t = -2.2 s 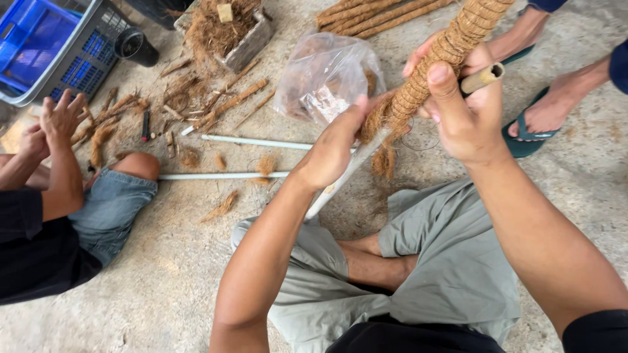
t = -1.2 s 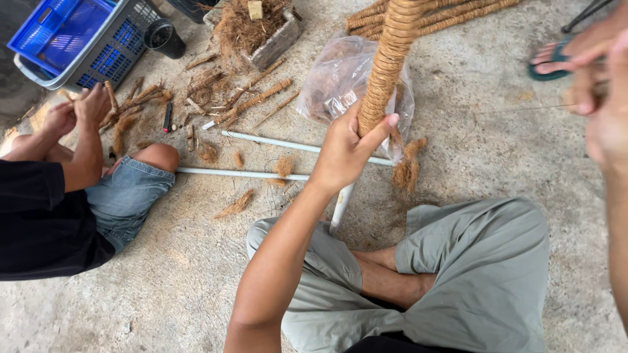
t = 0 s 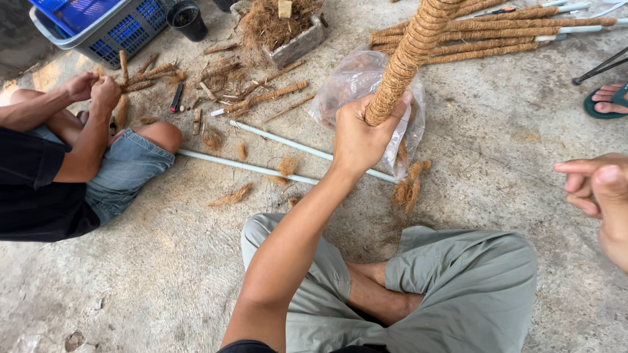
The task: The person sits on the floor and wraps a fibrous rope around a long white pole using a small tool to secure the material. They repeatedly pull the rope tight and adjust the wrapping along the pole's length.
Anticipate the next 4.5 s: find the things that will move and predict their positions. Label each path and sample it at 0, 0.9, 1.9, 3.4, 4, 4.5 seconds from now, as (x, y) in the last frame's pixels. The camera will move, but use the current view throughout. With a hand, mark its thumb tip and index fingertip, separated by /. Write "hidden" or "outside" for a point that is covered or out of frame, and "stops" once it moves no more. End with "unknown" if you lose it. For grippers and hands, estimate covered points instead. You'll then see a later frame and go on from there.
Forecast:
white pole wrapped in coir fibre: (385, 100) (334, 108) (349, 128) (429, 225) (400, 197) (349, 95)
small tube spool of dark thread: (576, 178) (541, 185) hidden hidden (494, 177) (498, 146)
left hand: (406, 102)/(398, 117) (355, 102)/(349, 129) (377, 140)/(355, 157) (405, 210)/(403, 206) (383, 174)/(388, 176) (373, 90)/(367, 109)
right hand: (599, 167)/(562, 167) (495, 165)/(492, 196) (516, 169)/(519, 192) (468, 139)/(493, 145) (468, 176)/(493, 198) (468, 139)/(490, 172)

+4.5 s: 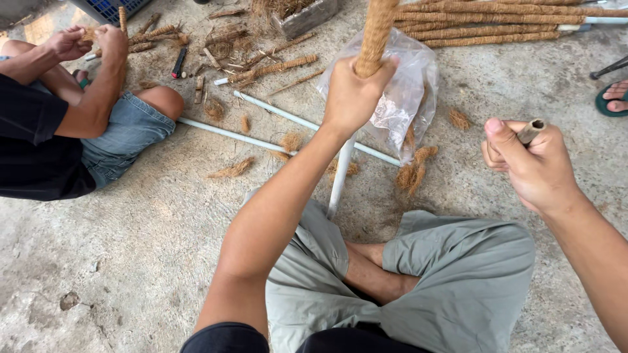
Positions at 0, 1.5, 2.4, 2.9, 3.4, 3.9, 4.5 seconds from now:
white pole wrapped in coir fibre: (368, 65) (452, 192) (444, 218) (403, 112) (398, 86) (384, 79) (445, 88)
small tube spool of dark thread: (528, 134) (497, 127) (466, 181) (442, 142) (485, 130) (529, 136) (415, 208)
left hand: (395, 60)/(385, 82) (434, 176)/(429, 179) (444, 193)/(433, 189) (401, 113)/(397, 104) (412, 94)/(408, 97) (408, 77)/(398, 98) (448, 98)/(437, 93)
right hand: (496, 124)/(513, 162) (488, 132)/(526, 153) (448, 186)/(452, 201) (425, 143)/(436, 164) (459, 120)/(468, 153) (511, 119)/(488, 142) (386, 209)/(424, 224)

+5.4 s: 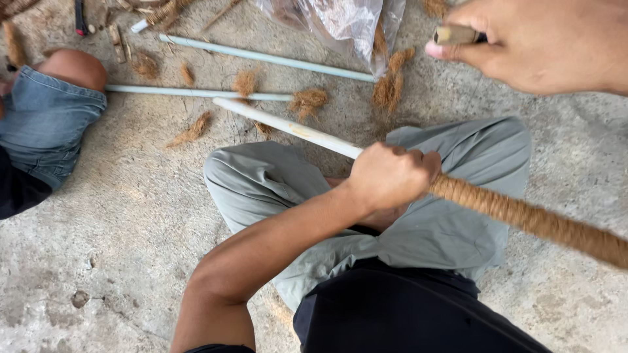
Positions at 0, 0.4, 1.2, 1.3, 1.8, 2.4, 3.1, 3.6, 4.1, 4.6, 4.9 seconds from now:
white pole wrapped in coir fibre: (446, 186) (444, 202) (386, 99) (373, 64) (342, 22) (356, 20) (361, 22) outside (340, 6) (309, 25) (316, 17)
small tube spool of dark thread: (461, 35) (468, 88) (427, 99) (431, 93) (475, 39) (483, 70) (438, 121) (449, 107) (447, 113) (413, 115) (423, 104)
left hand: (428, 169)/(420, 168) (436, 171)/(420, 179) (388, 73)/(379, 75) (376, 62)/(372, 53) (366, 30)/(362, 38) (380, 24)/(367, 53) (375, 46)/(370, 58) (378, 13)/(373, 48) (378, 10)/(368, 56) (342, 11)/(339, 49) (339, 12)/(339, 44)
right hand: (432, 57)/(459, 57) (443, 101)/(483, 119) (412, 104)/(406, 111) (415, 83)/(412, 103) (451, 29)/(420, 51) (459, 66)/(451, 106) (419, 122)/(430, 140) (419, 108)/(441, 134) (418, 116)/(439, 142) (383, 120)/(402, 142) (394, 110)/(415, 134)

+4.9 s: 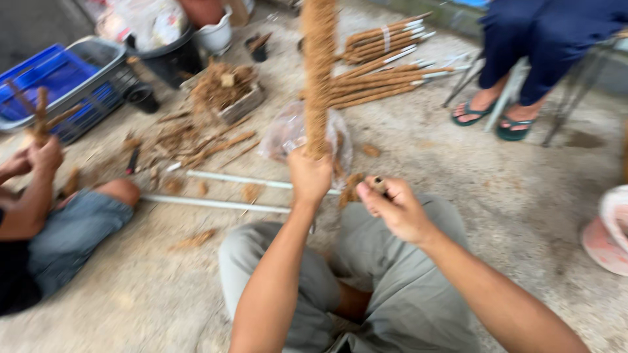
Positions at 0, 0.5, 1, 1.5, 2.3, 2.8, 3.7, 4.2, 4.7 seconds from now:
white pole wrapped in coir fibre: (316, 142) (353, 160) (368, 172) (362, 173) (369, 152) (376, 213) (383, 276) (344, 214) (329, 197)
small tube spool of dark thread: (380, 186) (403, 197) (411, 221) (404, 218) (391, 212) (374, 184) (388, 246) (355, 219) (362, 209)
left hand: (329, 141)/(328, 157) (357, 169)/(350, 171) (373, 188)/(371, 187) (372, 184)/(366, 188) (359, 159)/(354, 163) (369, 210)/(366, 213) (372, 256)/(365, 255) (344, 201)/(341, 198) (324, 204)/(316, 205)
right hand: (363, 189)/(378, 206) (388, 198)/(400, 216) (398, 226)/(415, 244) (402, 219)/(419, 233) (368, 211)/(397, 223) (365, 189)/(380, 197) (375, 250)/(393, 266) (349, 229)/(345, 232) (355, 202)/(342, 209)

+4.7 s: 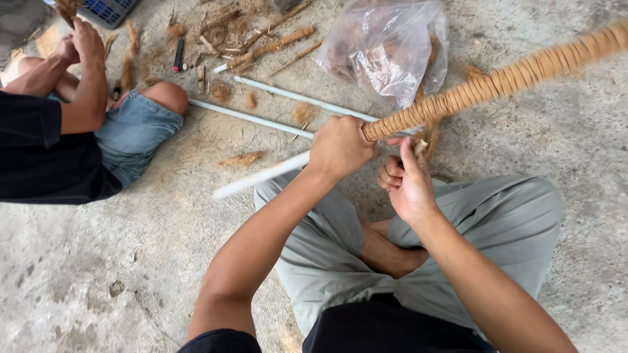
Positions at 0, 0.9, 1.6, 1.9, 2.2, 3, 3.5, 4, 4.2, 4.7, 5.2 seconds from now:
white pole wrapped in coir fibre: (379, 129) (474, 38) (376, 81) (359, 86) (394, 67) (463, 205) (443, 239) (416, 190) (396, 160) (419, 97) (401, 85)
small tube spool of dark thread: (418, 149) (570, 94) (462, 97) (454, 107) (483, 127) (483, 129) (472, 175) (474, 151) (475, 141) (477, 110) (487, 92)
left hand: (371, 138)/(362, 138) (469, 64)/(453, 67) (401, 94)/(396, 114) (385, 87)/(376, 114) (404, 74)/(399, 80) (438, 190)/(431, 193) (428, 211)/(421, 209) (428, 158)/(422, 157) (396, 149)/(392, 140) (418, 107)/(420, 88) (418, 95)/(409, 111)
right hand: (411, 140)/(393, 146) (560, 90)/(529, 105) (445, 99)/(453, 124) (435, 106)/(448, 131) (455, 124)/(477, 149) (470, 140)/(491, 142) (446, 180)/(475, 196) (409, 182)/(406, 194) (404, 166)/(399, 177) (458, 99)/(453, 119) (469, 75)/(455, 109)

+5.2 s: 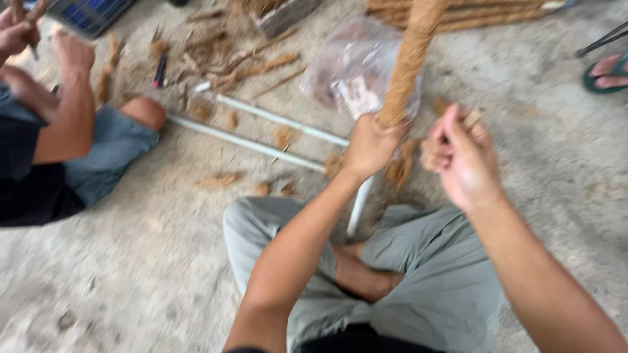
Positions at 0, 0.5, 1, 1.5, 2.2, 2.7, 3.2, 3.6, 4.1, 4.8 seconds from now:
white pole wrapped in coir fibre: (392, 112) (386, 123) (397, 114) (445, 140) (419, 261) (415, 250) (401, 205) (395, 167) (406, 94) (391, 108)
small tube spool of dark thread: (471, 122) (464, 122) (486, 150) (427, 196) (434, 185) (421, 214) (417, 186) (414, 164) (455, 107) (456, 119)
left hand: (408, 122)/(399, 136) (410, 137)/(394, 153) (414, 117)/(404, 137) (424, 140)/(420, 145) (405, 247)/(398, 240) (409, 223)/(402, 224) (408, 174)/(406, 176) (391, 149)/(388, 144) (407, 105)/(410, 95) (409, 123)/(399, 136)
right hand: (455, 106)/(443, 136) (448, 111)/(444, 144) (465, 141)/(472, 173) (412, 197)/(428, 202) (413, 191)/(441, 206) (409, 220)/(405, 225) (395, 208)/(389, 213) (395, 174)/(392, 184) (436, 101)/(432, 130) (436, 113)/(438, 142)

